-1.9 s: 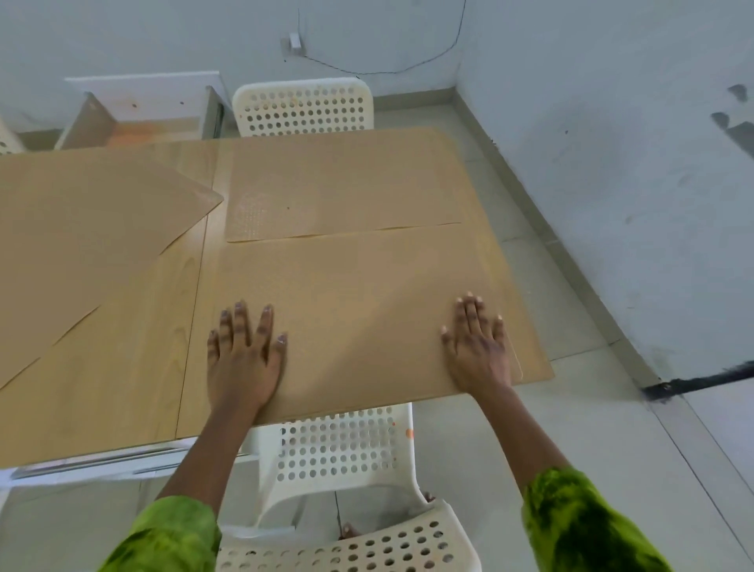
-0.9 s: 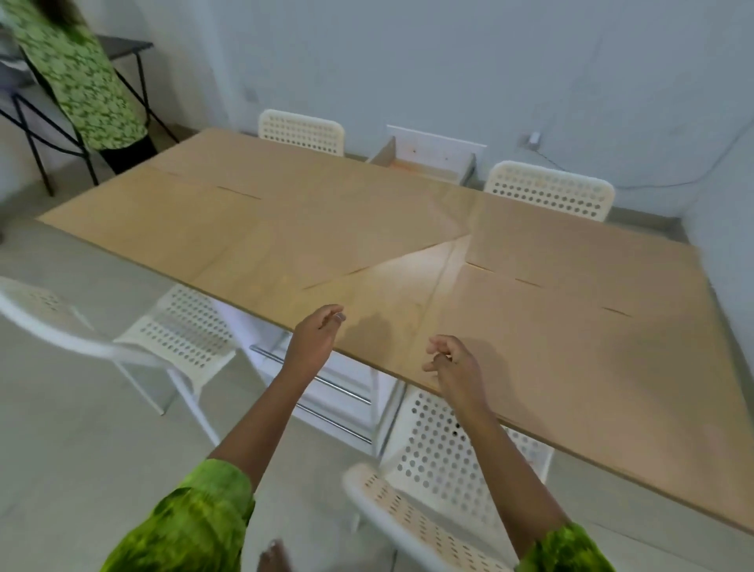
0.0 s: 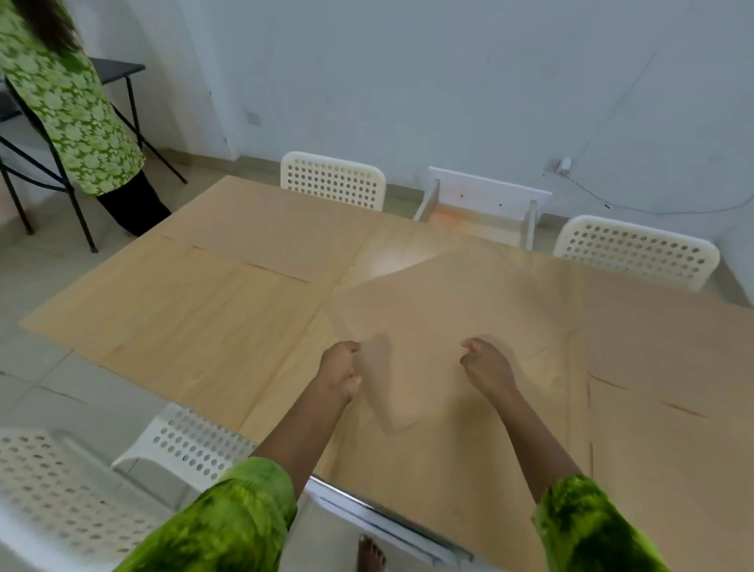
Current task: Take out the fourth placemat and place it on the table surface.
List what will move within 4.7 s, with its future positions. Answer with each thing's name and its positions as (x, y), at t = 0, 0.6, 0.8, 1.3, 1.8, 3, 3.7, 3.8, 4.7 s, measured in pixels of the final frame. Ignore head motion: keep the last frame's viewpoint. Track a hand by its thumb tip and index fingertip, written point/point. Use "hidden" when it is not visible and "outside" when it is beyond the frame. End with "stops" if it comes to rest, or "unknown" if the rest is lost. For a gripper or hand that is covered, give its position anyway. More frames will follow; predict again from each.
tan rectangular placemat: (441, 323) (435, 306) (407, 292) (296, 317) (202, 336) (184, 319) (194, 319) (194, 319) (188, 316)
left hand: (363, 350)/(368, 347) (356, 304)/(371, 285) (315, 276)/(324, 272) (161, 279)/(167, 273) (62, 293)/(75, 275) (89, 278)/(92, 259) (101, 282)/(111, 265) stops
right hand: (467, 357)/(461, 344) (495, 326)/(494, 328) (502, 310)/(510, 307) (405, 339)/(400, 340) (306, 356)/(294, 354) (228, 354)/(249, 347) (249, 352)/(264, 349) stops

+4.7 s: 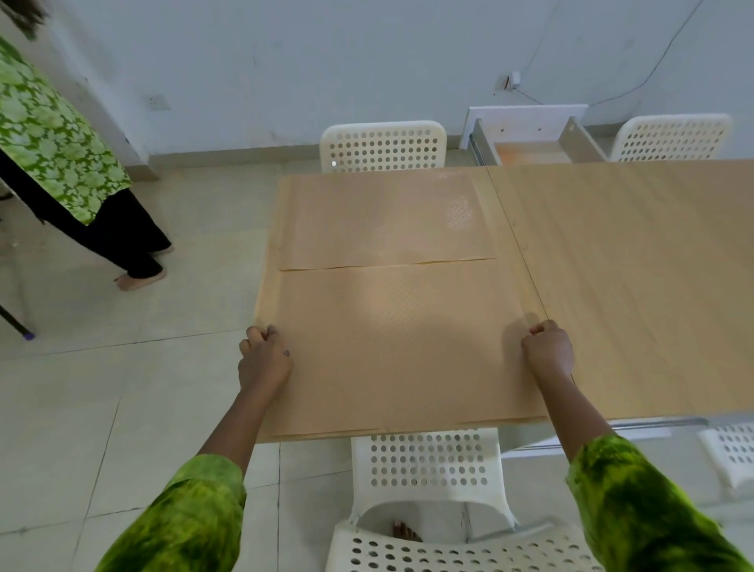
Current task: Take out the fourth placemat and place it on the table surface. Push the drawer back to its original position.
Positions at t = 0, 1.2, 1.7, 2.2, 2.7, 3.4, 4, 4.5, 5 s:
left hand: (281, 346)/(270, 331) (351, 311)/(331, 292) (347, 365)/(329, 340) (316, 354)/(303, 328) (155, 328)/(169, 317) (79, 201)/(100, 198) (173, 72)/(184, 73) (257, 33)/(265, 36) (359, 30)/(366, 34)
right hand: (536, 342)/(536, 334) (453, 304)/(468, 280) (453, 359)/(470, 328) (472, 350)/(487, 325) (280, 343)/(264, 342) (191, 221)/(172, 214) (240, 100)/(233, 93) (300, 74)/(295, 67) (379, 67)/(376, 58)

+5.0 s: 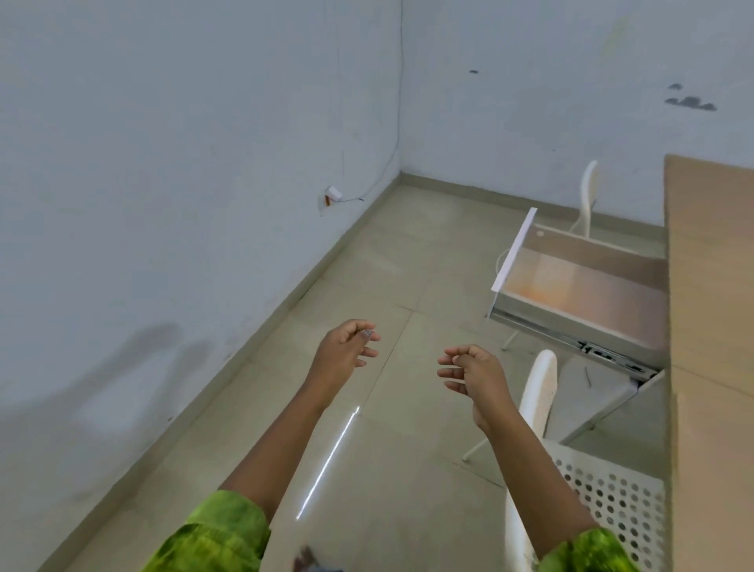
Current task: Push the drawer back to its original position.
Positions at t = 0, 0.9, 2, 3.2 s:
white drawer with metal handle: (580, 295) (580, 295) (568, 263) (652, 284)
left hand: (365, 331)/(377, 327) (458, 215)/(463, 222) (548, 200)/(537, 229) (680, 224)/(664, 248)
right hand: (459, 362)/(445, 355) (502, 270)/(497, 260) (517, 260)/(514, 275) (667, 311)/(664, 323)

